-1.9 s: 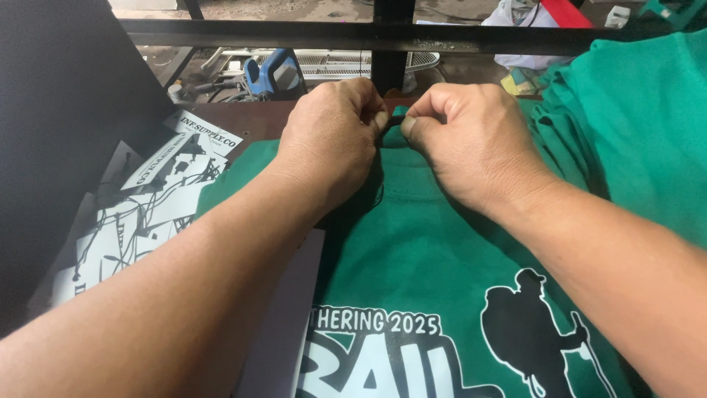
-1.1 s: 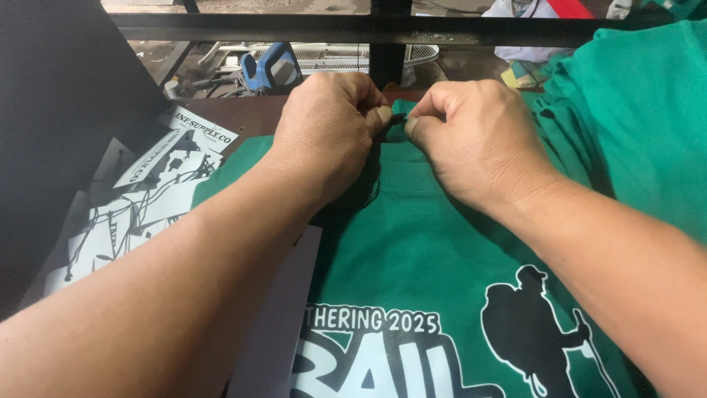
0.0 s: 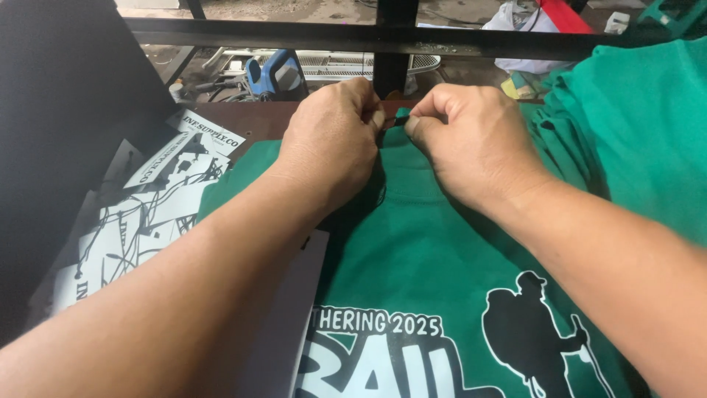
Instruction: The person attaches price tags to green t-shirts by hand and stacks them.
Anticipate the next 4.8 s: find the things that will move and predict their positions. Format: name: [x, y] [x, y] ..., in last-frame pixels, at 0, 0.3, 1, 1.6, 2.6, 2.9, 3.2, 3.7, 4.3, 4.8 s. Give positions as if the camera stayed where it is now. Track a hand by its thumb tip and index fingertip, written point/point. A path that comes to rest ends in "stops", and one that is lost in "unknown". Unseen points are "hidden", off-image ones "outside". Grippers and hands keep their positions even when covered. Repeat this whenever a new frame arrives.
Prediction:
right hand: [412, 121]/[409, 128] [404, 110]/[404, 125] [407, 131]/[413, 134] [409, 123]/[415, 134] [402, 143]/[414, 145] stops

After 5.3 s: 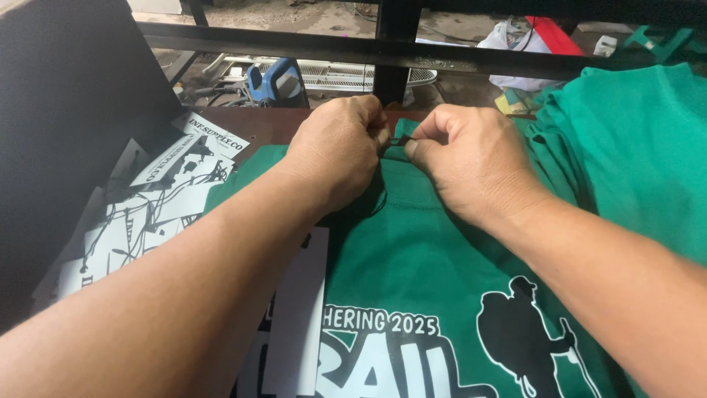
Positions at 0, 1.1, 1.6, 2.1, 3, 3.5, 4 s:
white price tag with black string: [296, 312] [290, 313] [290, 310] [280, 314] [293, 309] [287, 306] [278, 310]
left hand: [381, 130]/[383, 140] [387, 130]/[385, 139] [392, 131]/[387, 141] [383, 131]/[381, 143] [388, 132]/[384, 143] [395, 132]/[392, 143] [397, 135]/[392, 145]

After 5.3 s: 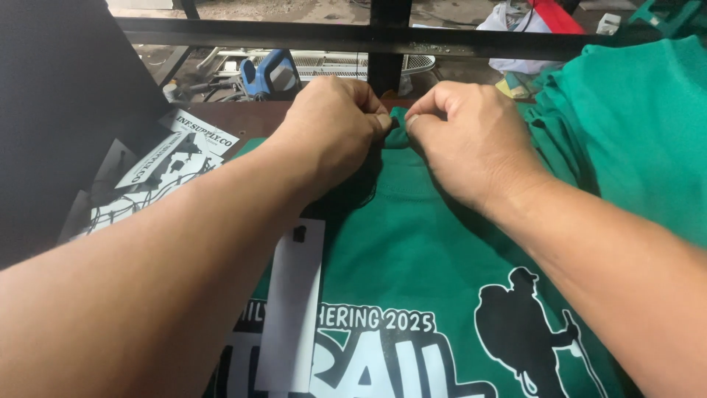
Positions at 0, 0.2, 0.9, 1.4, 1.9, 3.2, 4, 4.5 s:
green printed t-shirt: [419, 297] [420, 298] [415, 296] [415, 298] [415, 299] [416, 296] [396, 301] [396, 301]
white price tag with black string: [291, 306] [293, 306] [290, 303] [289, 306] [288, 306] [293, 305] [392, 197] [384, 254]
left hand: [385, 122]/[384, 131] [393, 119]/[387, 126] [387, 129]/[383, 134] [392, 123]/[382, 130] [393, 123]/[385, 131] [394, 123]/[394, 125] [364, 196]/[329, 158] outside
right hand: [416, 120]/[407, 128] [400, 124]/[403, 136] [410, 124]/[403, 136] [406, 124]/[405, 131] [414, 124]/[413, 130] [419, 104]/[426, 121] [662, 100]/[668, 114] [590, 245]/[587, 263]

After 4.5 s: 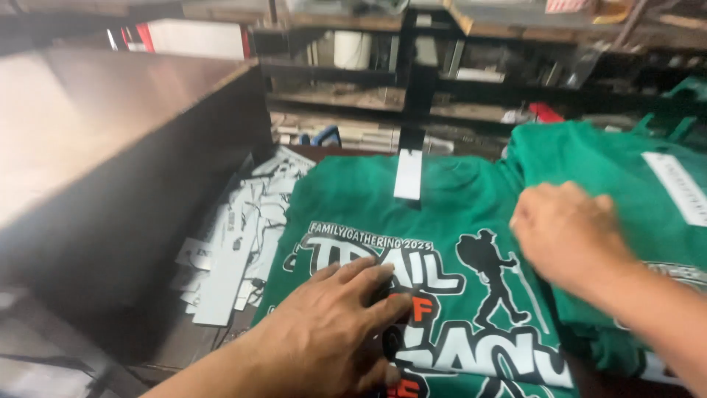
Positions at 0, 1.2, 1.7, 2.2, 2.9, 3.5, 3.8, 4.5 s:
green printed t-shirt: [403, 271] [409, 253] [417, 264] [416, 271] [462, 242] [578, 169] [501, 200] [402, 284]
white price tag with black string: [409, 175] [409, 175] [409, 175] [407, 178] [454, 159] [584, 79] [522, 94] [404, 175]
left hand: [390, 374]/[411, 302] [314, 257]/[299, 282] [339, 222]/[345, 246] [351, 173]/[356, 196] [409, 177]/[410, 151] [527, 90]/[531, 85] [465, 113]/[467, 90] [346, 169]/[349, 189]
right hand: [522, 212]/[526, 230] [530, 300]/[509, 295] [527, 250]/[502, 263] [488, 185]/[468, 214] [525, 190]/[537, 161] [657, 106]/[634, 119] [580, 127]/[572, 108] [468, 171]/[490, 189]

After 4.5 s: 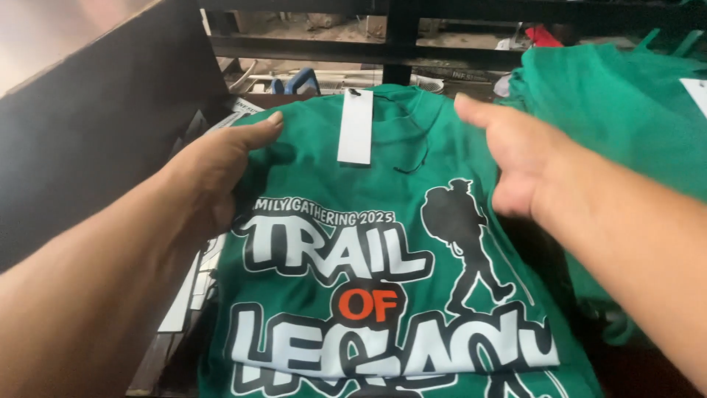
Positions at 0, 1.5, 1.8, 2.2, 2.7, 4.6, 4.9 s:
green printed t-shirt: [376, 249] [369, 263] [351, 181] [391, 249] [352, 245] outside [467, 91]
white price tag with black string: [356, 127] [342, 141] [342, 141] [366, 134] [354, 131] [692, 53] [692, 53]
green printed t-shirt: [370, 375] [370, 375] [370, 375] [370, 375] [370, 375] [370, 375] [392, 213]
left hand: [284, 121]/[294, 147] [213, 244]/[187, 272] [149, 242]/[251, 280] [167, 175]/[260, 194] [274, 114]/[290, 137] [559, 157]/[519, 104] [376, 139]/[352, 94]
right hand: [446, 114]/[475, 134] [482, 214]/[489, 204] [499, 127]/[473, 106] [499, 181]/[479, 201] [434, 116]/[424, 144] outside [543, 72]/[546, 34]

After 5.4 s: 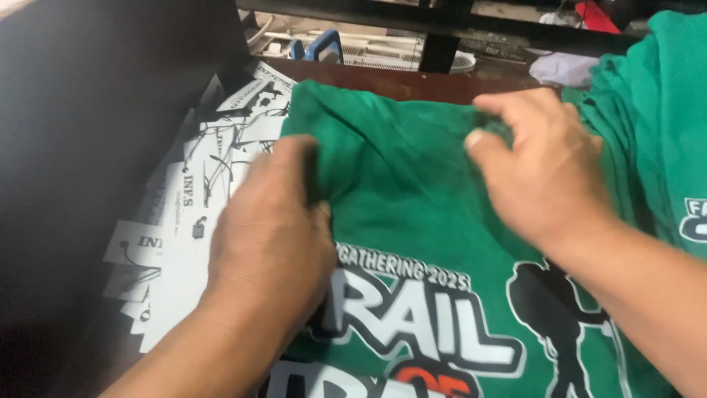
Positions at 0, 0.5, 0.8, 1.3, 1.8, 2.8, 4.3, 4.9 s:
green printed t-shirt: [425, 265] [427, 261] [436, 260] [433, 253] [443, 266] stops
white price tag with black string: hidden hidden hidden hidden hidden [216, 186] [305, 211] [328, 238]
left hand: [316, 212]/[305, 168] [379, 123]/[362, 107] [419, 96]/[396, 98] [415, 71]/[382, 45] [369, 193]/[334, 121] [222, 180]/[194, 170] [318, 125]/[328, 115] [467, 110]/[465, 120]
right hand: [480, 142]/[477, 112] [479, 147]/[479, 131] [508, 123]/[511, 113] [477, 106]/[482, 85] [472, 130]/[473, 98] [475, 131]/[472, 107] [499, 66]/[499, 77] [484, 100]/[487, 87]

